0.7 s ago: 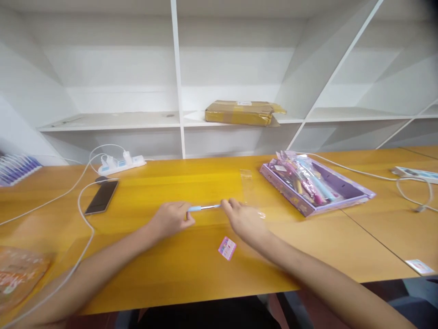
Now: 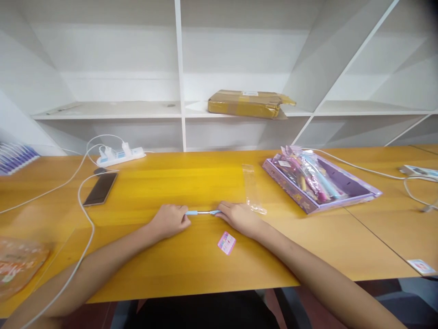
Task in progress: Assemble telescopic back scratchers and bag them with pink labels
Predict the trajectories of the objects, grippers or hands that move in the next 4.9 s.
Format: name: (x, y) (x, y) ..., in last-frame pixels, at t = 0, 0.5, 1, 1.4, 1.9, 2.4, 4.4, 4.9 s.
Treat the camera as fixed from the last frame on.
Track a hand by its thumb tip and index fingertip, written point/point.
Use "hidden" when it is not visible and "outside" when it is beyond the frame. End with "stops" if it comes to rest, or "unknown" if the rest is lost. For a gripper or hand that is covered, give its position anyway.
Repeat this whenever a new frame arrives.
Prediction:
light blue telescopic back scratcher: (203, 213) (208, 193) (217, 188) (201, 182) (200, 204) (199, 201) (201, 190) (203, 191)
clear plastic sleeve bag: (253, 189) (253, 189) (253, 189) (253, 189) (253, 189) (253, 189) (243, 174) (202, 187)
left hand: (184, 216)/(182, 218) (118, 196)/(115, 201) (124, 202)/(123, 207) (172, 192)/(177, 192) (180, 208)/(183, 208) (184, 201)/(176, 204) (198, 201)/(199, 195) (205, 209)/(206, 207)
right hand: (216, 214)/(220, 213) (299, 188)/(299, 190) (319, 179)/(323, 189) (242, 174)/(242, 180) (215, 206)/(218, 207) (218, 203)/(224, 203) (245, 184)/(246, 181) (210, 198)/(209, 194)

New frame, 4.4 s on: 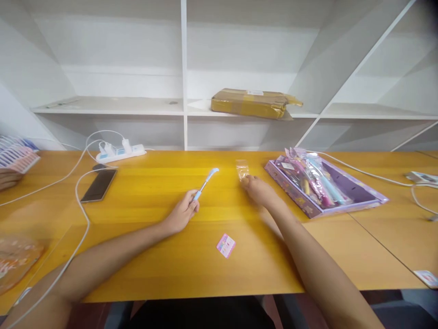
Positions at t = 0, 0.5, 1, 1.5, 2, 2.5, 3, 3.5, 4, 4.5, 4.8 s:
light blue telescopic back scratcher: (201, 190) (203, 191) (206, 193) (217, 195) (210, 202) (218, 195) (217, 198) (214, 202) (202, 202) (196, 197) (185, 193)
clear plastic sleeve bag: (244, 175) (202, 188) (194, 200) (169, 187) (169, 198) (153, 194) (161, 194) (172, 196) (178, 190) (175, 190) (169, 188)
left hand: (197, 201)/(199, 196) (205, 210)/(205, 208) (206, 215)/(205, 210) (187, 191)/(186, 195) (199, 202)/(199, 197) (187, 188)/(183, 191) (192, 192)/(189, 191) (194, 195)/(191, 192) (191, 191)/(193, 195) (189, 190)/(194, 194) (184, 185)/(189, 192)
right hand: (246, 186)/(247, 182) (210, 200)/(209, 195) (203, 194)/(201, 195) (217, 198)/(210, 198) (210, 206)/(205, 208) (218, 197)/(220, 205) (218, 198)/(217, 206) (214, 202)/(214, 209) (206, 207)/(209, 208) (212, 207)/(221, 217) (206, 204)/(203, 200)

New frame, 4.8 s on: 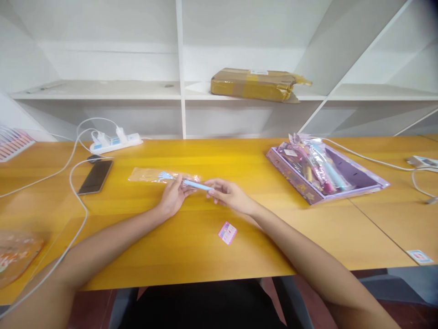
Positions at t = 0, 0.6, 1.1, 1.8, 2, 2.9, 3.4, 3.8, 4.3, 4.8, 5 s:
light blue telescopic back scratcher: (185, 182) (178, 174) (187, 177) (192, 175) (193, 175) (200, 212) (191, 233) (190, 256) (192, 260) stops
clear plastic sleeve bag: (168, 177) (176, 170) (185, 174) (190, 169) (190, 170) (199, 206) (190, 229) (189, 250) (190, 255) stops
pink label card: (227, 233) (227, 233) (227, 233) (227, 233) (227, 233) (227, 233) (226, 232) (219, 185) (206, 195) (203, 186) (203, 186)
left hand: (184, 174)/(189, 181) (201, 193)/(203, 197) (201, 193)/(199, 188) (205, 198)/(202, 200) (204, 198)/(200, 205) (195, 186)/(196, 186) (195, 186)/(192, 180) (198, 186)/(196, 194) (203, 194)/(203, 197) (205, 199)/(207, 195) (205, 200)/(207, 195)
right hand: (207, 193)/(204, 189) (200, 205)/(200, 189) (206, 202)/(204, 202) (203, 194)/(207, 190) (204, 195)/(211, 203) (203, 210)/(202, 210) (228, 234)/(226, 228) (216, 191)/(212, 187) (204, 194)/(208, 193) (208, 189)/(210, 186) (210, 188)/(210, 184)

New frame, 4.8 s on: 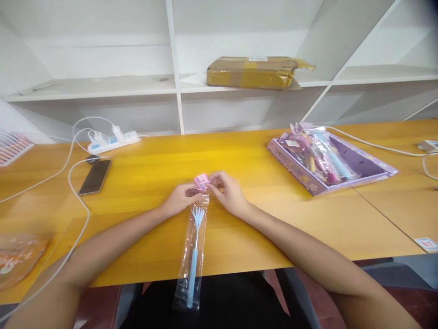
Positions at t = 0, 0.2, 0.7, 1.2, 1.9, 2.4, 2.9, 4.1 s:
light blue telescopic back scratcher: (194, 253) (194, 253) (195, 253) (195, 253) (196, 249) (198, 243) (198, 243) (205, 208)
clear plastic sleeve bag: (193, 249) (193, 248) (193, 249) (194, 249) (195, 245) (197, 241) (197, 241) (203, 206)
pink label card: (202, 182) (202, 182) (202, 188) (202, 193) (204, 191) (203, 187) (200, 186) (181, 170)
left hand: (204, 195)/(206, 191) (204, 195)/(206, 191) (205, 196)/(208, 188) (204, 194)/(202, 183) (203, 195)/(207, 187) (204, 193)/(201, 185) (202, 190)/(203, 186) (183, 174)/(179, 174)
right hand: (207, 184)/(209, 182) (209, 183)/(209, 179) (209, 188)/(203, 185) (208, 187)/(202, 188) (211, 182)/(202, 183) (212, 186)/(201, 180) (211, 194)/(200, 197) (203, 206)/(209, 205)

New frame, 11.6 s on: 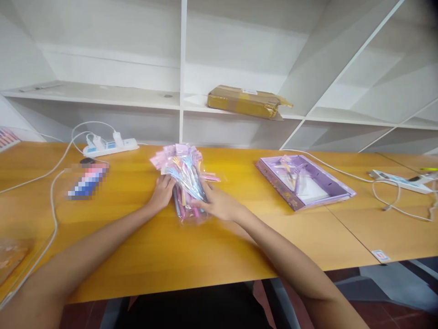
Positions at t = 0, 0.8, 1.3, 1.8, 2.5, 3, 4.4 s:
light blue telescopic back scratcher: (188, 183) (180, 224) (180, 224) (180, 224) (180, 224) (180, 224) (102, 191)
clear plastic sleeve bag: (187, 181) (179, 221) (179, 221) (179, 221) (179, 221) (179, 221) (103, 189)
large bunch of bagged back scratchers: (183, 178) (189, 188) (189, 188) (189, 188) (189, 188) (189, 188) (141, 164)
small bunch of bagged back scratchers: (292, 174) (289, 177) (286, 168) (261, 176) (219, 189) (218, 189) (167, 162)
left hand: (173, 178)/(176, 179) (166, 173)/(166, 171) (168, 173)/(167, 172) (168, 174)/(167, 173) (176, 179)/(175, 177) (178, 178)/(173, 170) (170, 190)/(171, 176)
right hand: (194, 201)/(197, 178) (289, 185)/(295, 184) (288, 182)/(292, 182) unknown

